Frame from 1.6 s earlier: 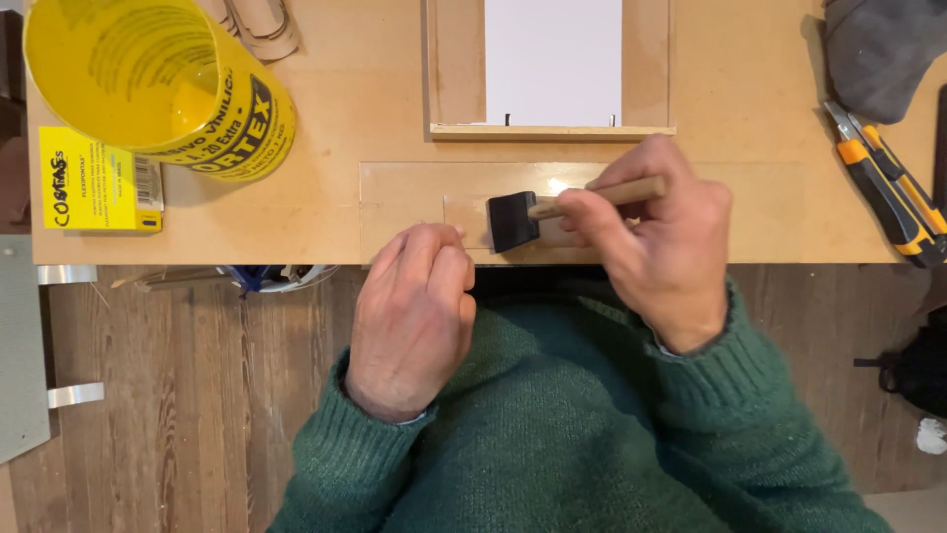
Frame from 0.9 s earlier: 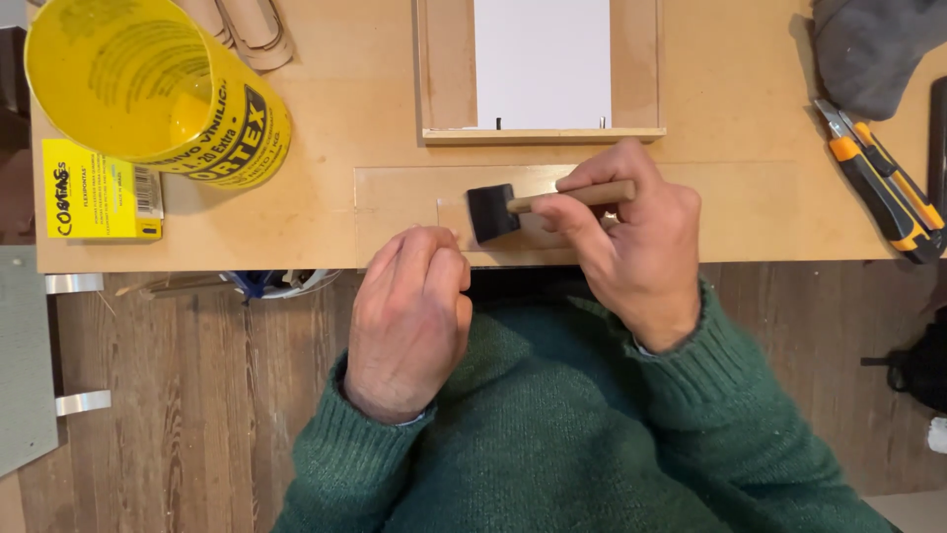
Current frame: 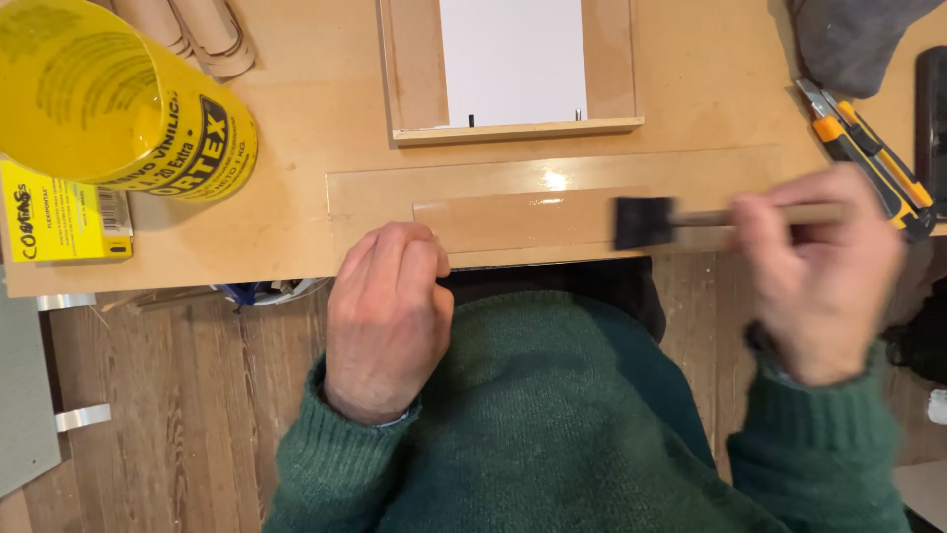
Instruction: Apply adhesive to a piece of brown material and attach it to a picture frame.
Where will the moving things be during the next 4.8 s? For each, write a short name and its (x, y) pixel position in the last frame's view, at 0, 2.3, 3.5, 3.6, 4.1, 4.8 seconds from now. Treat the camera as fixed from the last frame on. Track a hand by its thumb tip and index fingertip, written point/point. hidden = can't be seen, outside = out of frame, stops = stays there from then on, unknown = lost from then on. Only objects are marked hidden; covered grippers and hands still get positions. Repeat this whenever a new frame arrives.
black foam brush with wooden handle: (722, 218) (764, 177) (434, 228) (387, 242) (391, 249) (354, 210)
black and orange utility knife: (867, 160) (665, 284) (656, 280) (658, 281) (657, 283) (649, 286)
left hand: (424, 281)/(434, 263) (753, 383)/(768, 340) (736, 373)/(740, 337) (734, 377)/(743, 336) (734, 376)/(743, 338) (733, 387)/(738, 356)
right hand: (741, 200)/(764, 208) (845, 202)/(854, 178) (468, 252)/(473, 227) (415, 262)/(424, 238) (420, 274)/(423, 247) (366, 236)/(345, 212)

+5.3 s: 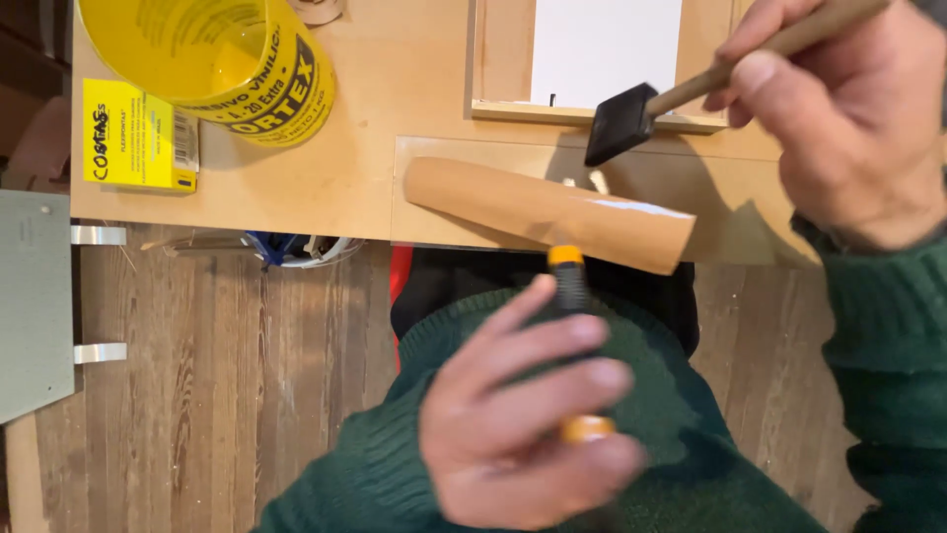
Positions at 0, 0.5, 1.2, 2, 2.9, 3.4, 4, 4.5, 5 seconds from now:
black foam brush with wooden handle: (710, 80) (784, 97) (779, 192) (811, 220) (875, 127) outside (128, 12) stops
black and orange utility knife: (574, 311) (587, 307) (471, 270) (439, 234) (348, 220) (318, 173) stops
brown paper strip: (547, 212) (570, 201) stops
left hand: (624, 449)/(615, 441) (617, 351)/(593, 320) (484, 310)/(392, 261) (450, 262)/(379, 206) (365, 252)/(283, 272) (339, 224)/(323, 223) (338, 235)/(321, 226) (397, 219)/(389, 207) (405, 234)/(390, 213)
right hand: (759, 47)/(745, 52) (872, 108)/(856, 100) (827, 185)/(831, 183) (836, 223)/(846, 234) (862, 198)/(884, 223) outside (613, 52)/(608, 12) (778, 206)/(705, 226) (719, 245)/(698, 208)

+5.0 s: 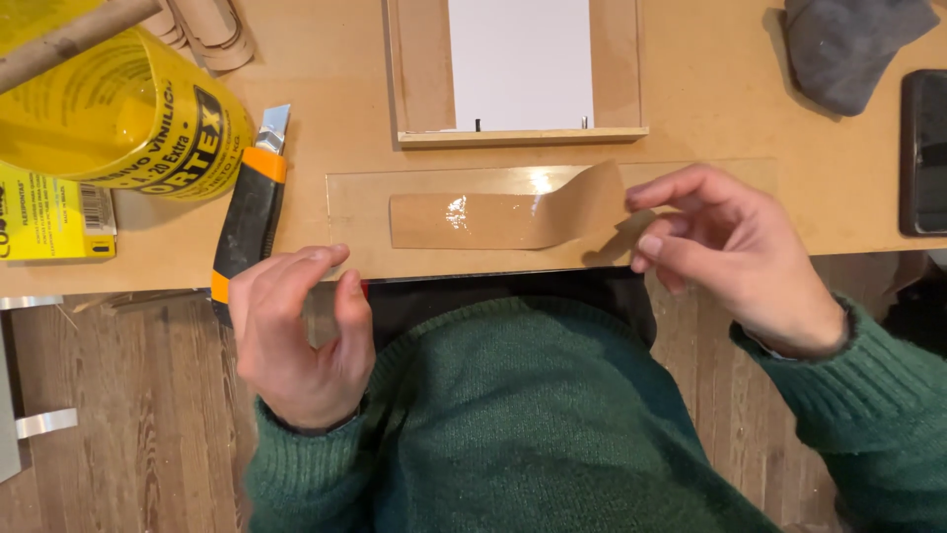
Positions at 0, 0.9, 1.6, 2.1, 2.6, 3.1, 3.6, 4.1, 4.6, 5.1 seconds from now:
brown paper strip: (511, 219) (501, 202) (539, 101) (546, 100) (546, 104) stops
left hand: (343, 269)/(320, 253) (447, 283)/(411, 211) (385, 121)/(346, 65) (399, 120)/(397, 98) (407, 126)/(403, 104) (401, 126)/(400, 106) (407, 127)/(400, 108) stops
right hand: (651, 246)/(630, 212) (619, 160)/(617, 140) (671, 81)/(675, 74) (686, 88)/(694, 83) (680, 94)/(686, 89) stops

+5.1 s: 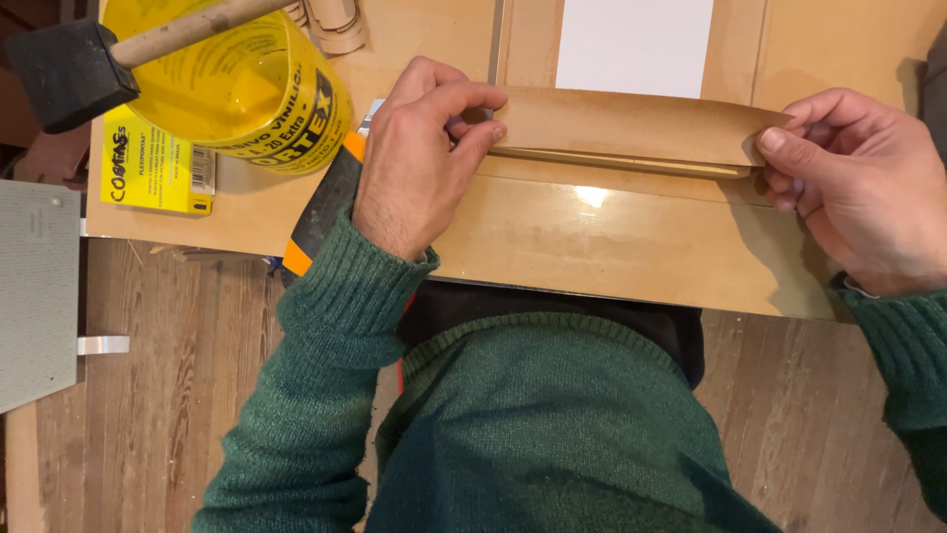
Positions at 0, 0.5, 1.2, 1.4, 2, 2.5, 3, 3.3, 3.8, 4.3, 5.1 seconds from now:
brown paper strip: (633, 126) (634, 126) (627, 127) (623, 135) (621, 129) (620, 129) (616, 127) (612, 128) (608, 129) stops
left hand: (495, 129)/(494, 101) (487, 119)/(491, 79) (616, 267)/(567, 168) (632, 288)/(579, 175) (600, 262)/(553, 153) (593, 268)/(559, 163) (605, 268)/(559, 164) (676, 302)/(634, 181) (682, 292)/(651, 183) (691, 290)/(669, 186) (731, 304)/(716, 204)
right hand: (773, 135)/(781, 129) (773, 137)/(781, 131) (769, 138)/(772, 136) (762, 141)/(763, 140) (761, 139)/(760, 141) (757, 142)/(751, 144) (753, 139)/(749, 144) (748, 141)/(746, 145) (743, 144)/(738, 142) (745, 152)/(742, 151) (742, 152)/(735, 149)

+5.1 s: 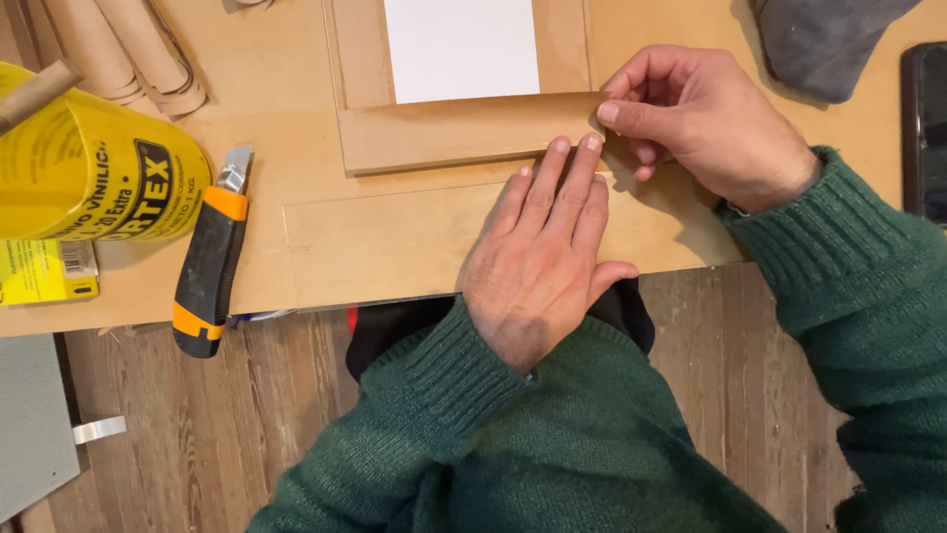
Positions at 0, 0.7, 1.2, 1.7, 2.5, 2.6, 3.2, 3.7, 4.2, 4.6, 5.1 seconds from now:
brown paper strip: (473, 130) (475, 135) (493, 122) stops
wooden picture frame with white center: (462, 53) (462, 53) (462, 53) (462, 53) (462, 53) (462, 53) (462, 53) (462, 53) (466, 26) (478, 26) (494, 30)
left hand: (635, 269)/(594, 174) (673, 418)/(622, 372) (527, 338)/(489, 347) (496, 302)/(492, 285) (484, 301)/(488, 274) (484, 300)/(487, 276) (455, 397)/(440, 365) (287, 145)/(270, 138) (323, 89)/(302, 97) (358, 85)/(355, 106) (355, 86)/(355, 109)
right hand: (608, 115)/(605, 111) (592, 137)/(635, 82) (600, 111)/(655, 60) (590, 147)/(629, 49) (340, 121)/(337, 36) (341, 87)/(350, 19) (672, 45)/(704, 74) (733, 112)/(743, 132) (622, 123)/(648, 98) (497, 153)/(506, 136) (467, 162)/(481, 154)

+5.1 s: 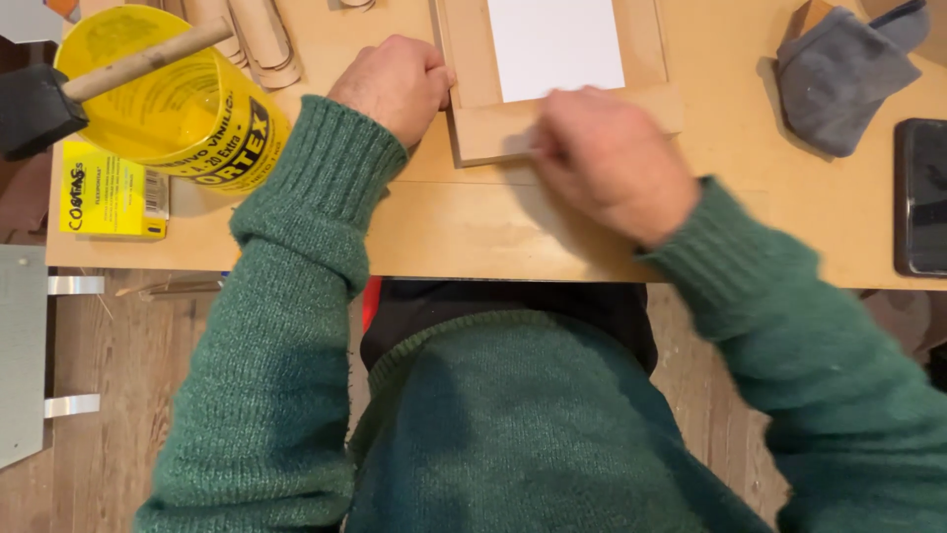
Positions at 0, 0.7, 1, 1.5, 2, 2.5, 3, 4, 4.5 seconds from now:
left hand: (450, 70)/(439, 92) (471, 134)/(448, 138) (476, 121)/(448, 121) (489, 110)/(455, 116) (491, 109)/(452, 123) (484, 120)/(449, 131) (480, 125)/(448, 145) (482, 171)/(450, 189) (470, 185)/(479, 169)
right hand: (541, 149)/(558, 142) (768, 136)/(805, 122) (790, 186)/(837, 158) (823, 192)/(873, 183) (818, 192)/(869, 183) (814, 191)/(860, 182) (815, 188)/(859, 180) (821, 185)/(853, 181) (820, 196)/(840, 183)

